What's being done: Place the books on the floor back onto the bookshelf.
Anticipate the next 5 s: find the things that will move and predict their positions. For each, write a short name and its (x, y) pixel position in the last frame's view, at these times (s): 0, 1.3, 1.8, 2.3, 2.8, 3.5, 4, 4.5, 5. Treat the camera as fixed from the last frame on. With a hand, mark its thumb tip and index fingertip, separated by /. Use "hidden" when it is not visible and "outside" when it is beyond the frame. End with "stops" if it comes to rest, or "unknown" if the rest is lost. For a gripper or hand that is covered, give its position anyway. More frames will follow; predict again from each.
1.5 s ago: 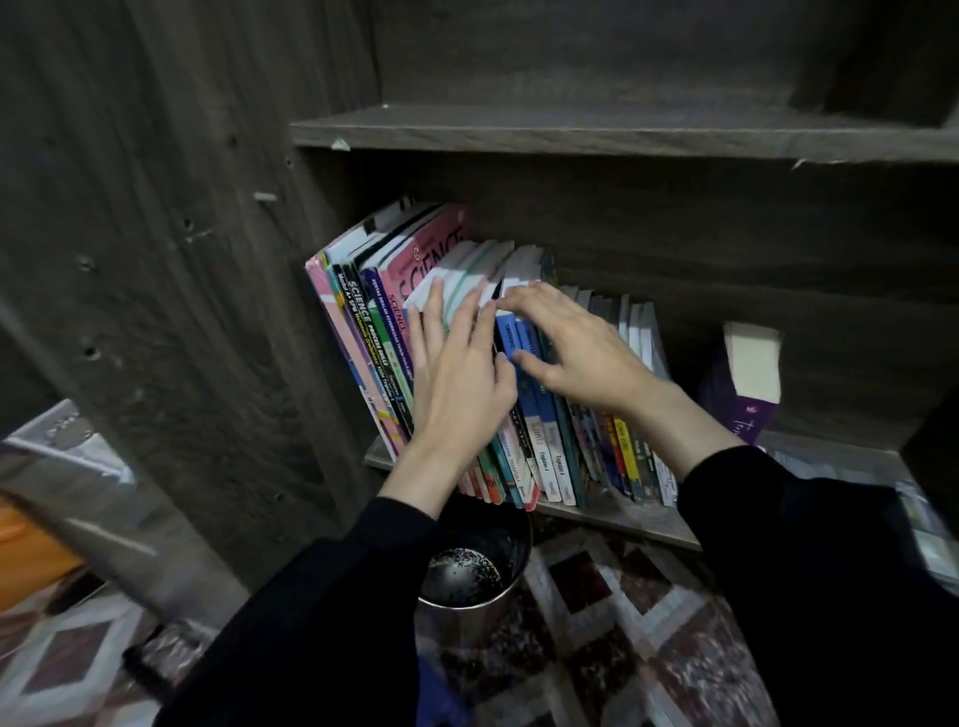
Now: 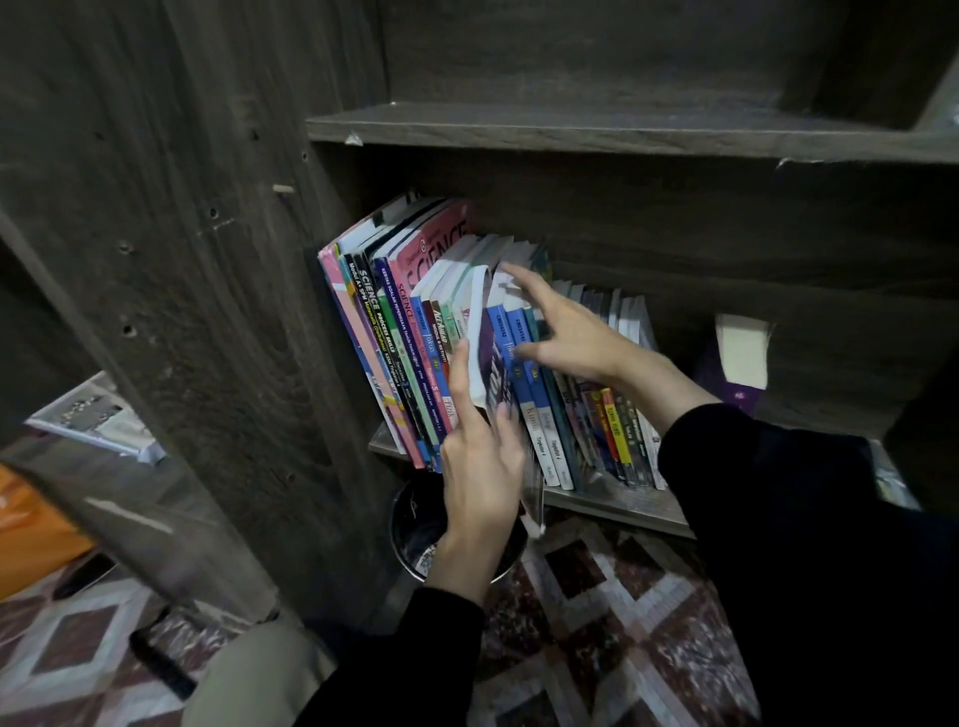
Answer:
black and dark red book: (493, 382) (537, 384) (565, 349) (553, 370) (553, 386) (532, 369) (496, 390) stops
bunch of small colorful paperbacks: (611, 412) (647, 406) (642, 398) (632, 370) (532, 326) stops
left hand: (507, 402)/(456, 330) (513, 252)/(508, 191) (577, 324)/(568, 286) (570, 394)/(499, 355) (536, 449)/(458, 407) (511, 447)/(451, 393) (374, 354)/(335, 305) (359, 319)/(330, 243) (365, 315)/(335, 246)
right hand: (514, 350)/(498, 263) (597, 370)/(586, 319) (588, 366)/(576, 308) (605, 427)/(605, 394) (563, 475)/(583, 458) (514, 467)/(533, 418) (484, 276)/(483, 264) (373, 301)/(344, 227) (352, 291)/(335, 224)

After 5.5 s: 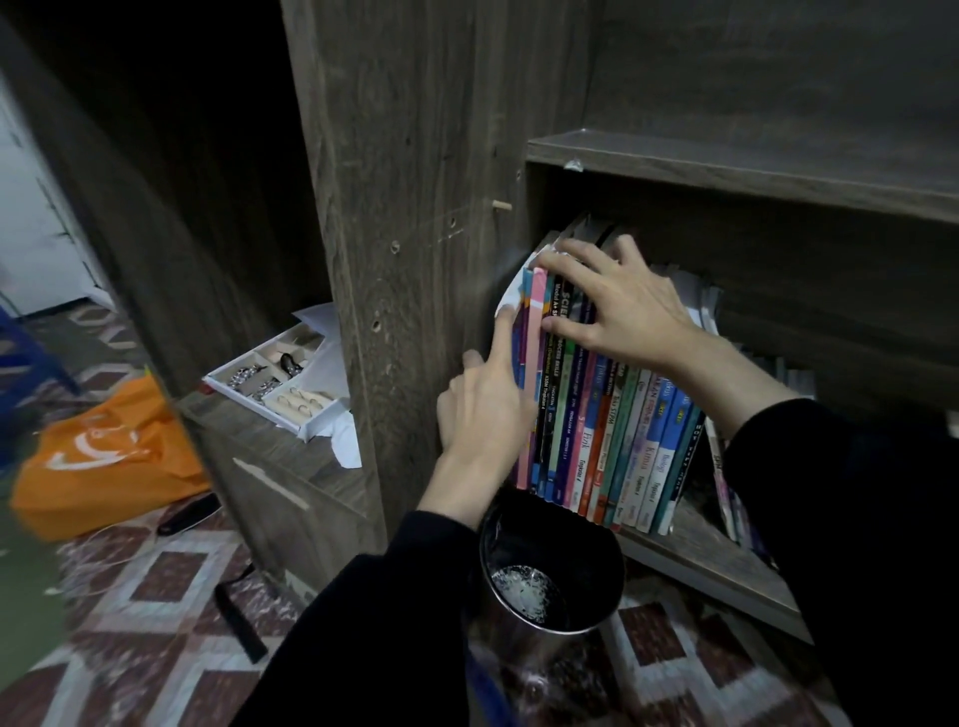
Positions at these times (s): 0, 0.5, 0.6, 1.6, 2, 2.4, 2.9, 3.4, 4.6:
blue and white Fokus Kimia book: (517, 352) (522, 367) (523, 364) (577, 608) (770, 641) (744, 585) (741, 594) (723, 588) (721, 485)
left hand: (530, 375)/(504, 299) (549, 384)/(506, 308) (546, 381)/(504, 308) (567, 429)/(571, 390) (741, 475)/(743, 434) (704, 468)/(707, 443) (690, 456)/(693, 428) (671, 451)/(678, 416) (621, 301)/(635, 265)
right hand: (543, 315)/(539, 244) (543, 316)/(537, 244) (543, 316)/(537, 244) (569, 290)/(544, 234) (730, 422)/(708, 357) (712, 437)/(695, 362) (732, 408)/(698, 318) (714, 389)/(697, 312) (710, 387)/(732, 316)

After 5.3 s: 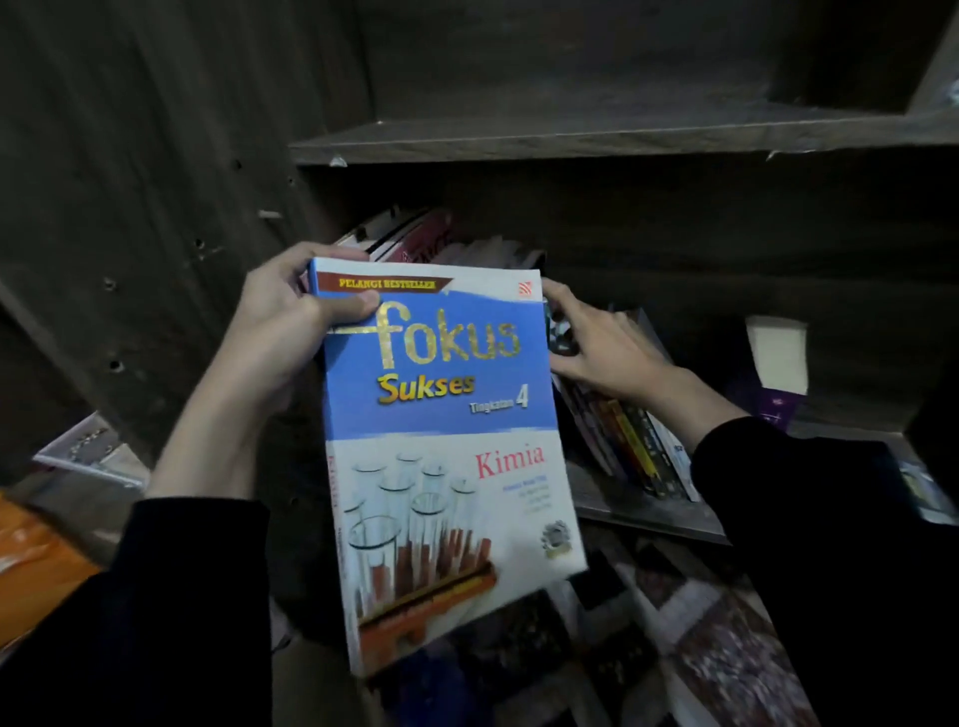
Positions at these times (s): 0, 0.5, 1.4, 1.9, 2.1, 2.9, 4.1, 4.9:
blue and white Fokus Kimia book: (447, 447) (461, 455) (540, 422) (515, 414) (516, 402) (515, 382) (497, 383) (497, 383)
left hand: (382, 299)/(369, 261) (371, 268)/(372, 235) (521, 283)/(511, 253) (543, 436)/(485, 410) (541, 420)/(490, 396) (578, 425)/(492, 407) (534, 468)/(503, 405) (408, 425)/(366, 442)
right hand: (524, 346)/(535, 274) (532, 344)/(533, 277) (539, 343)/(539, 275) (535, 350)/(528, 284) (531, 348)/(526, 284) (527, 358)/(527, 295) (534, 503)/(539, 449) (513, 485)/(528, 426)

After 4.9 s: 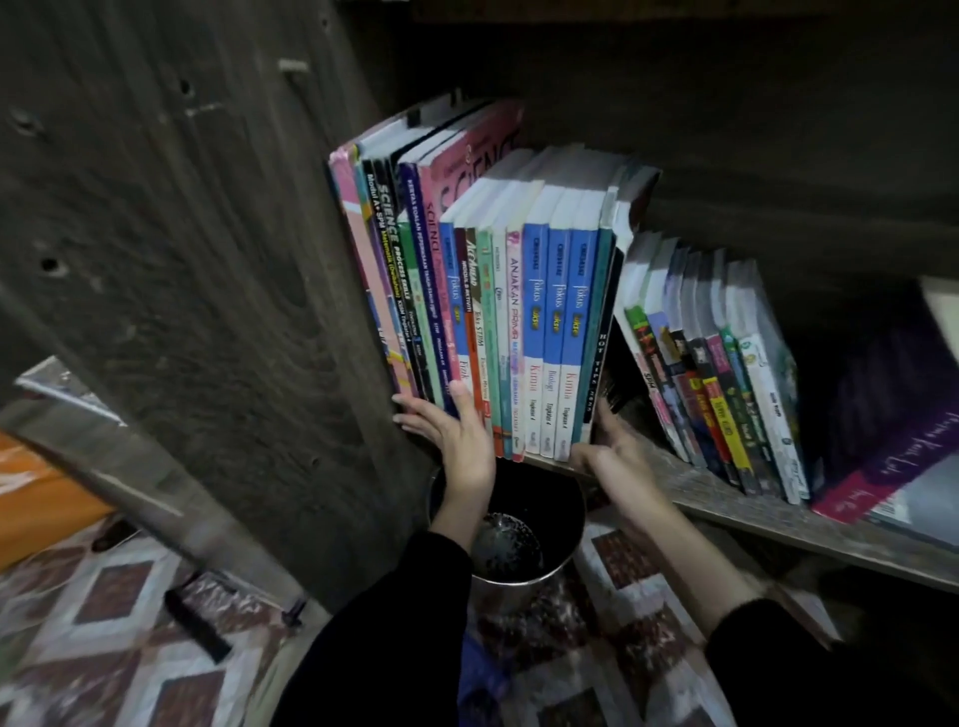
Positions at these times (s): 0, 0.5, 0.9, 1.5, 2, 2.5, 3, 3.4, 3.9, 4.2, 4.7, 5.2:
bunch of small colorful paperbacks: (707, 367) (707, 364) (702, 346) (683, 337) (649, 333) (676, 327) (662, 325) (655, 327) stops
thick purple novel: (899, 420) (899, 420) (899, 420) (899, 420) (899, 420) (899, 420) (829, 366) (742, 362) (731, 363) stops
thin grey-blue paperback: (922, 510) (922, 510) (922, 510) (922, 510) (922, 510) (922, 510) (922, 510) (922, 510) outside (901, 482) (777, 361) (766, 350)
left hand: (451, 380)/(399, 394) (710, 393)/(622, 368) (782, 364)/(636, 344) (728, 397)/(663, 319) (722, 408)/(676, 324) (745, 354)/(832, 256) (758, 367)/(717, 278) (782, 380)/(762, 274) (744, 385)/(726, 290) (748, 387)/(727, 293) (755, 380)/(739, 282) (743, 386)/(767, 261)
right hand: (572, 462)/(593, 393) (728, 481)/(776, 423) (710, 454)/(785, 388) (734, 395)/(734, 367) (710, 329)/(678, 340) (833, 387)/(954, 352) (772, 416)/(848, 364) (716, 419)/(765, 331) (953, 495)/outside (920, 512)/outside (814, 278)/(782, 316) (708, 449)/(801, 351)

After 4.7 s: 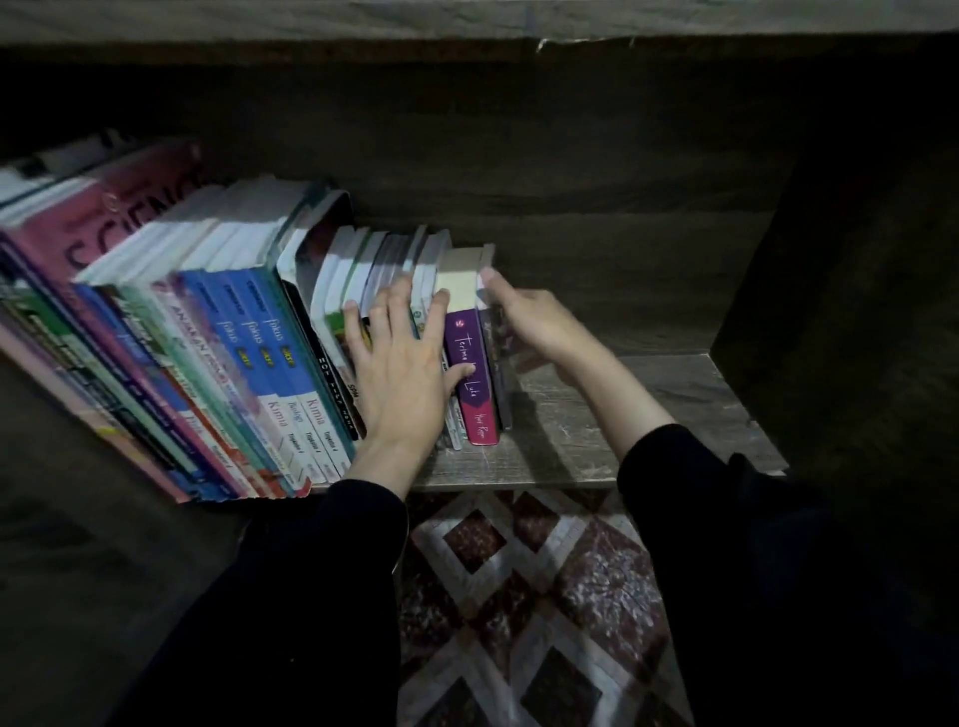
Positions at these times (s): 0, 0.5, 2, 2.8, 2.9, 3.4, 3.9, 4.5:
bunch of small colorful paperbacks: (390, 330) (384, 330) (372, 337) (374, 338) (374, 339) (380, 339) (387, 340) (377, 350)
thin grey-blue paperback: (496, 342) (490, 333) (480, 322) (490, 326) (490, 326) (492, 327) (497, 327) (488, 327)
left hand: (469, 364)/(432, 285) (466, 370)/(438, 265) (417, 388)/(338, 336) (453, 393)/(466, 380) (457, 374)/(466, 356) (459, 358)/(459, 348) (421, 392)/(417, 415) (342, 449)/(345, 459)
right hand: (482, 272)/(484, 305) (465, 430)/(501, 331) (459, 379)/(497, 283) (456, 428)/(506, 342) (452, 422)/(505, 343) (478, 428)/(501, 353) (496, 426)/(505, 336) (470, 391)/(519, 329)

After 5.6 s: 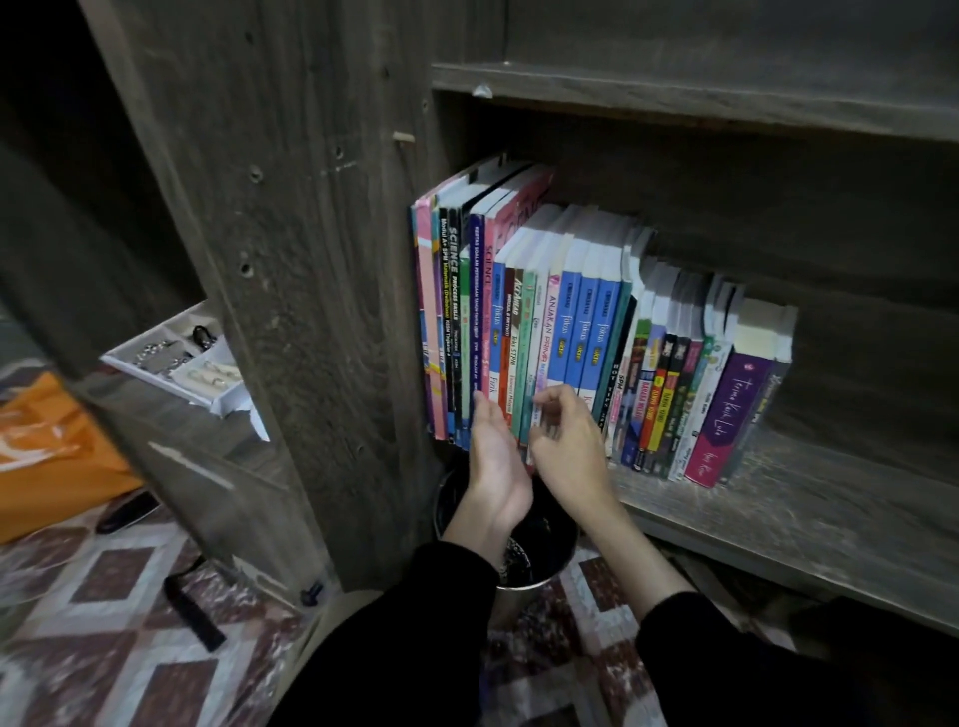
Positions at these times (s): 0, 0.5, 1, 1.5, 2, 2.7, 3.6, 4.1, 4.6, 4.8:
green MGM 7.0 workbook: (465, 315) (465, 315) (465, 283) (450, 327) (452, 360) (577, 607) (557, 504) (559, 457) (537, 426) (551, 452)
left hand: (478, 392)/(503, 391) (486, 368)/(466, 370) (469, 293)/(459, 203) (447, 352)/(439, 299) (449, 349)/(439, 287) (572, 427)/(587, 381) (551, 357)/(545, 312) (578, 226)/(571, 145) (524, 214)/(519, 164) (535, 213)/(526, 163)
right hand: (534, 430)/(530, 400) (532, 408)/(515, 390) (509, 296)/(529, 236) (507, 297)/(526, 246) (508, 294)/(525, 242) (633, 315)/(616, 259) (669, 338)/(628, 254) (678, 345)/(645, 270) (670, 350)/(641, 266) (665, 348)/(639, 264)

